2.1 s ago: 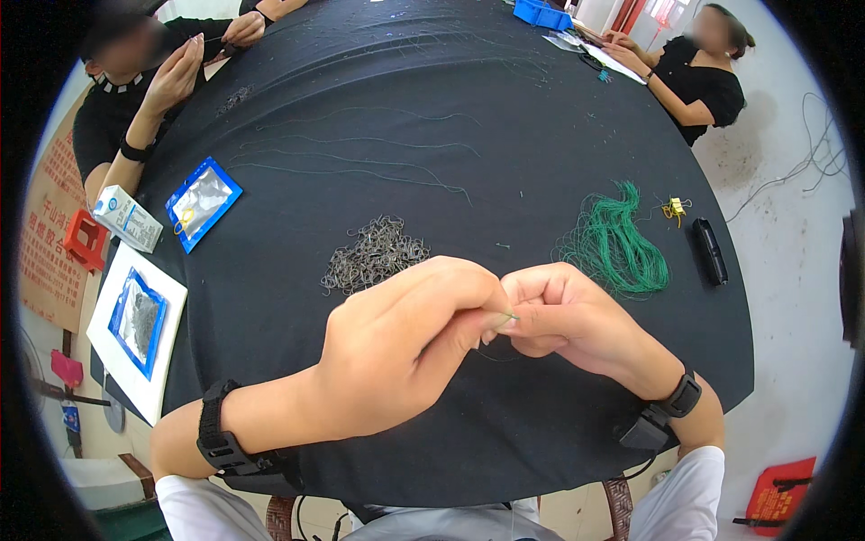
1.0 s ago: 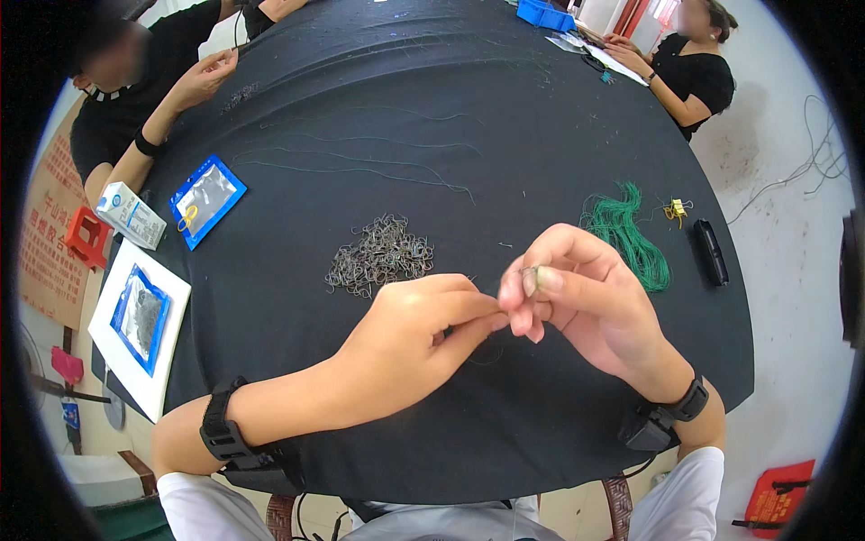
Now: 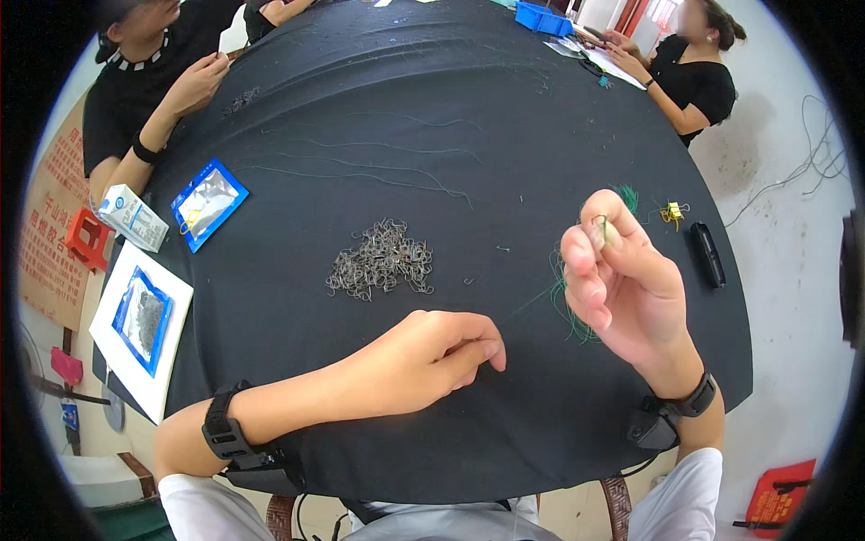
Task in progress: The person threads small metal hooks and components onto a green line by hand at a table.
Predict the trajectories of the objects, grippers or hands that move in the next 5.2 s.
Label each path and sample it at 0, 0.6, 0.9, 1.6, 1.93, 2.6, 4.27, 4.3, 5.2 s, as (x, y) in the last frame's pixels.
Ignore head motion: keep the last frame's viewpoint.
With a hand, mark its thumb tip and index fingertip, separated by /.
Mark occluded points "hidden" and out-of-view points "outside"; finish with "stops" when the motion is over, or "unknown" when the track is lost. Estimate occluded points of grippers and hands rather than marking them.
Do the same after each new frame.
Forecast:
green line with small hook: (543, 293) (510, 294) (505, 305) (499, 290) (502, 287) (521, 296) (493, 285) (491, 286) (501, 303)
left hand: (497, 345)/(497, 365) (501, 320)/(496, 272) (486, 321)/(488, 301) (474, 289)/(476, 288) (478, 276)/(480, 281) (493, 316)/(487, 319) (469, 289)/(474, 280) (467, 291)/(472, 282) (474, 308)/(478, 295)
right hand: (622, 220)/(599, 222) (525, 298)/(510, 299) (517, 306)/(503, 307) (515, 277)/(496, 287) (553, 233)/(533, 250) (569, 278)/(568, 275) (608, 219)/(604, 189) (575, 241)/(567, 210) (514, 302)/(506, 308)

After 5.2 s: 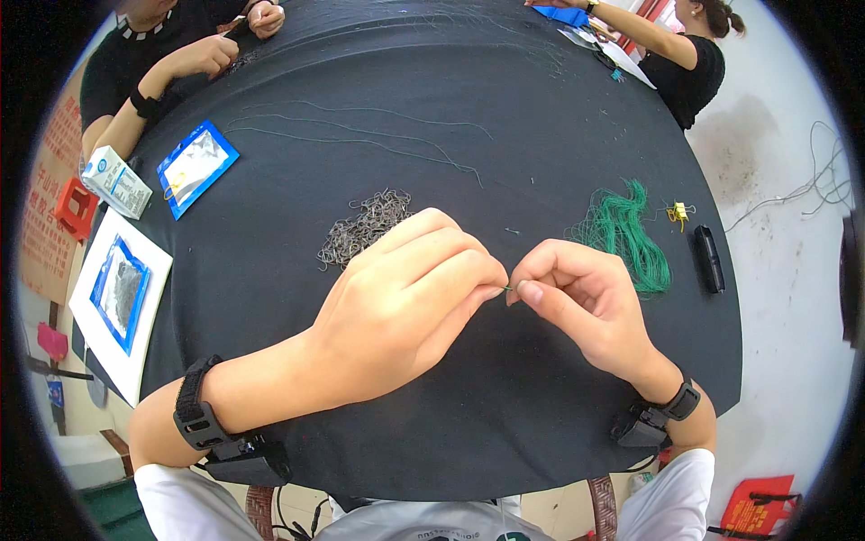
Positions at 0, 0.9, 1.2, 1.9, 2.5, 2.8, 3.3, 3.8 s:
green line with small hook: (510, 288) (509, 294) (512, 310) (509, 302) (512, 304) (515, 307) (523, 302) (425, 103)
left hand: (479, 292)/(487, 278) (476, 295)/(490, 282) (480, 304)/(494, 297) (477, 299)/(487, 294) (478, 297)/(493, 293) (480, 299)/(497, 294) (499, 297)/(510, 290) (308, 76)/(309, 75)
right hand: (523, 288)/(513, 294) (521, 297)/(514, 303) (519, 314)/(506, 324) (526, 307)/(510, 306) (528, 311)/(517, 312) (531, 310)/(517, 313) (529, 299)/(525, 301) (557, 153)/(554, 157)

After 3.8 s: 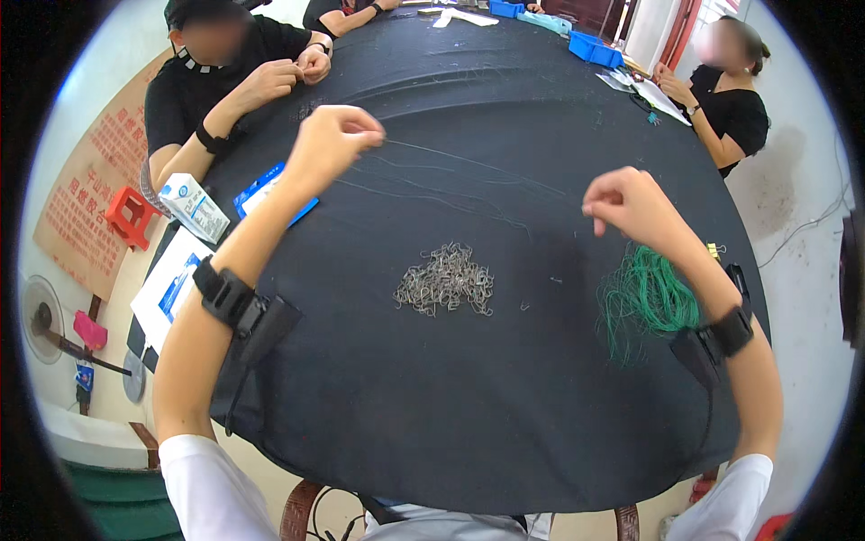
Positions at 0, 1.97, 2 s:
left hand: (377, 136)/(377, 134) (523, 344)/(528, 318) (532, 356)/(538, 327)
right hand: (593, 209)/(591, 211) (601, 356)/(604, 351) (598, 357)/(600, 351)

